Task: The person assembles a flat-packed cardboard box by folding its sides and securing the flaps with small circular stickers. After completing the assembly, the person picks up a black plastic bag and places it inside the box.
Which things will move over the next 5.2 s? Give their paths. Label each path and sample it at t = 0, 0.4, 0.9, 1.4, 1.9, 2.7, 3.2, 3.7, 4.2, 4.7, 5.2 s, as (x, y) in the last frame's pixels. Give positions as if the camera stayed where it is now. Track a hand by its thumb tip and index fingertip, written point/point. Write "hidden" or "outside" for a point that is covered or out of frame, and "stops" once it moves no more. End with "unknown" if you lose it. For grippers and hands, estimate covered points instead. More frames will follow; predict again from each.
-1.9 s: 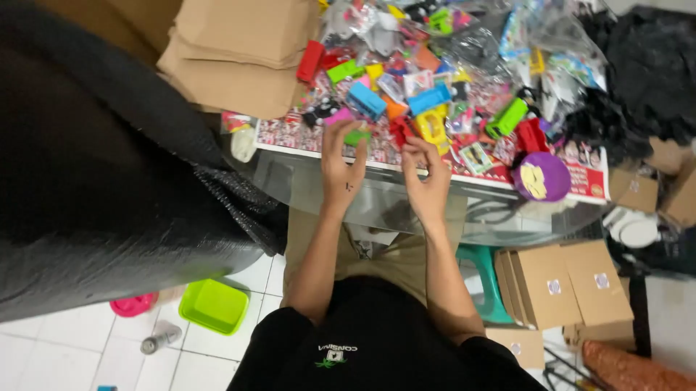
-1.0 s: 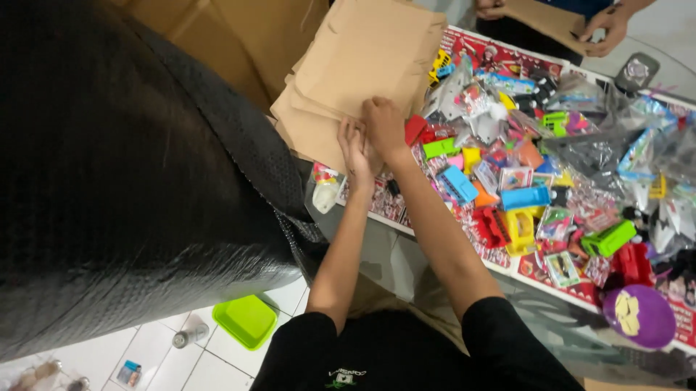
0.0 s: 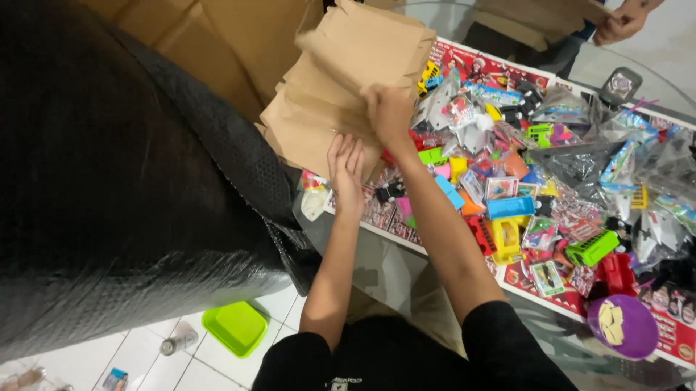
brown cardboard box blank: (364, 54) (399, 47) (445, 161) (482, 195) (513, 235) (463, 189) (495, 158) (450, 142) (457, 147) (483, 153) (472, 159)
left hand: (346, 151)/(339, 133) (362, 149)/(378, 133) (393, 168)/(406, 162) (368, 183)/(394, 166) (445, 233)/(446, 202) (428, 198)/(425, 189) (414, 200)/(434, 186) (422, 185)/(423, 179) (468, 204)/(468, 199) (434, 185)/(434, 174) (406, 190)/(404, 182)
right hand: (367, 93)/(370, 95) (426, 83)/(413, 79) (530, 220)/(565, 206) (561, 257)/(601, 252) (614, 240)/(627, 240) (521, 237)/(522, 219) (523, 190)/(518, 186) (469, 221)/(502, 192) (482, 210)/(492, 205) (511, 214)/(510, 224) (525, 218)/(518, 217)

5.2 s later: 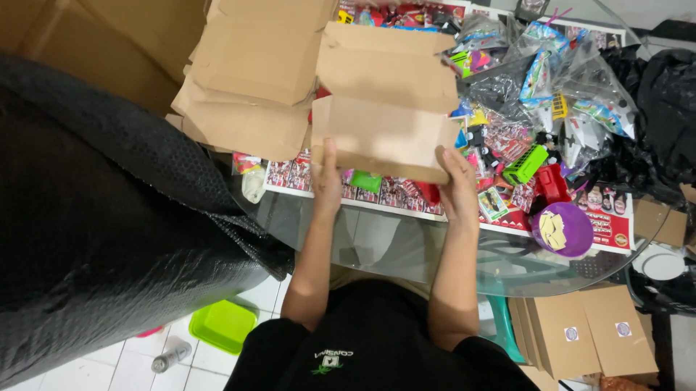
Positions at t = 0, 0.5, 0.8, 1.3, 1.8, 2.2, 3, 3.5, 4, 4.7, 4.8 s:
brown cardboard box blank: (386, 103) (354, 132) (356, 122) (379, 115) (389, 100) (386, 117) (386, 110) (420, 106) (443, 165) (443, 169) (418, 147)
left hand: (329, 149)/(329, 142) (284, 157)/(299, 142) (305, 167)/(313, 155) (273, 163)/(292, 133) (333, 136)/(334, 126) (360, 144)/(355, 136) (378, 153)/(365, 138) (381, 143)/(378, 135) (375, 140)/(397, 125) (427, 181)/(426, 168) (414, 161)/(405, 156)
right hand: (443, 149)/(438, 150) (413, 144)/(407, 140) (394, 157)/(399, 144) (406, 153)/(409, 146) (426, 158)/(440, 136) (420, 152)/(421, 142) (416, 150)/(424, 142) (456, 157)/(462, 150) (488, 156)/(497, 150) (476, 156)/(499, 131) (466, 157)/(498, 129)

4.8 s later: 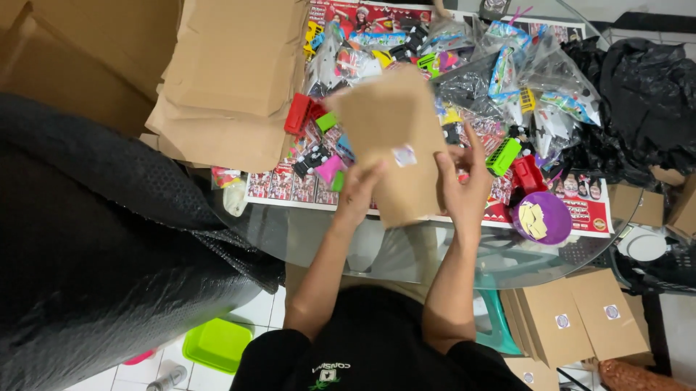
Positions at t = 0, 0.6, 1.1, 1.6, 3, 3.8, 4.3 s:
brown cardboard box blank: (394, 147) (367, 126) (393, 126) (421, 127) (399, 137) (374, 149) (383, 145)
left hand: (390, 161)/(383, 157) (368, 160)/(361, 147) (345, 157)/(343, 148) (360, 155)/(360, 146) (396, 164)/(360, 116) (359, 174)/(365, 163) (364, 148)/(352, 135)
right hand: (440, 153)/(468, 124) (398, 161)/(400, 164) (432, 154)/(436, 153) (440, 146)/(443, 137) (428, 154)/(425, 136) (387, 165)/(395, 125) (381, 167)/(429, 121)

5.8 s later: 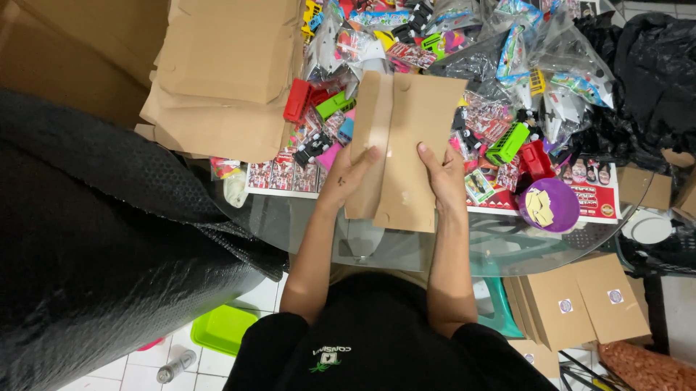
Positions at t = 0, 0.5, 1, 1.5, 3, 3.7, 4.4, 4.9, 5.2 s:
brown cardboard box blank: (402, 150) (403, 136) (481, 106) (430, 109) (404, 172) (419, 184) (414, 177) (409, 157) (397, 166)
left hand: (384, 143)/(383, 138) (393, 156)/(375, 132) (428, 158)/(413, 131) (376, 139)/(368, 131) (370, 176)/(365, 136) (400, 131)/(398, 122) (367, 129)/(377, 120) (363, 125)/(364, 108) (342, 114)/(337, 95)
right hand: (419, 141)/(422, 140) (409, 159)/(415, 159) (443, 137)/(442, 125) (455, 141)/(459, 132) (418, 124)/(412, 120) (406, 133)/(403, 121) (406, 122)/(401, 126) (381, 139)/(394, 123) (382, 161)/(387, 148)

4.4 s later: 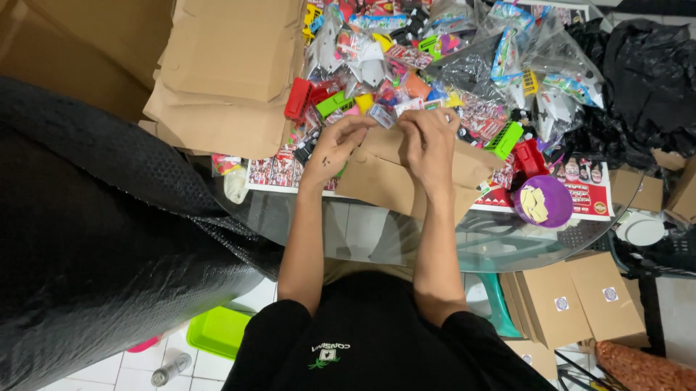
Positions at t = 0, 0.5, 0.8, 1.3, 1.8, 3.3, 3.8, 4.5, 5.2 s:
brown cardboard box blank: (411, 172) (406, 153) (394, 163) (395, 166) (397, 171) (387, 167) (382, 162) (388, 130) (397, 133)
left hand: (365, 126)/(375, 117) (362, 123)/(363, 107) (341, 111)/(337, 94) (340, 107)/(341, 79) (356, 113)/(352, 74) (444, 96)/(446, 93) (437, 96)/(434, 89) (445, 140)/(444, 124) (443, 146)/(441, 132)
right hand: (403, 119)/(398, 123) (379, 134)/(392, 118) (380, 155)/(385, 143) (477, 126)/(471, 109) (444, 120)/(463, 99) (444, 119)/(434, 129) (423, 140)/(420, 136) (467, 136)/(424, 142) (440, 143)/(445, 130)

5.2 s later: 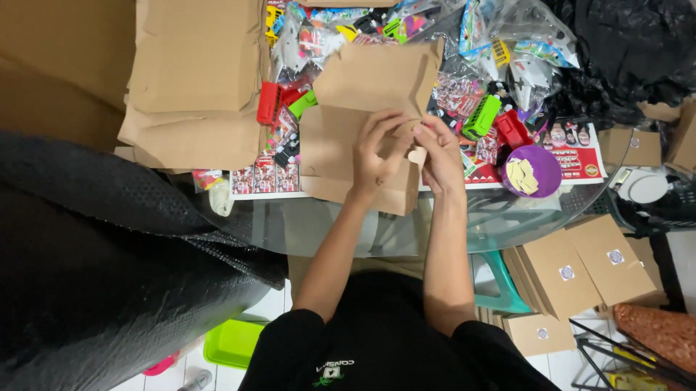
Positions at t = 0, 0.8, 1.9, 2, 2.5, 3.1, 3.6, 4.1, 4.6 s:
brown cardboard box blank: (368, 125) (372, 121) (379, 110) (387, 112) (388, 117) (391, 125) (391, 125) (365, 108) (402, 81)
left hand: (412, 132)/(408, 117) (417, 124)/(411, 120) (406, 132)/(399, 114) (386, 128)/(384, 114) (322, 129)/(331, 112) (358, 132)/(359, 133) (346, 131)/(356, 128) (331, 118)/(329, 108) (366, 135)/(363, 122)
right hand: (415, 129)/(418, 115) (435, 123)/(422, 107) (419, 127)/(421, 105) (431, 124)/(434, 103) (444, 126)/(460, 100) (453, 112)/(440, 128) (456, 118)/(442, 115) (417, 137)/(411, 125) (446, 122)/(443, 117)

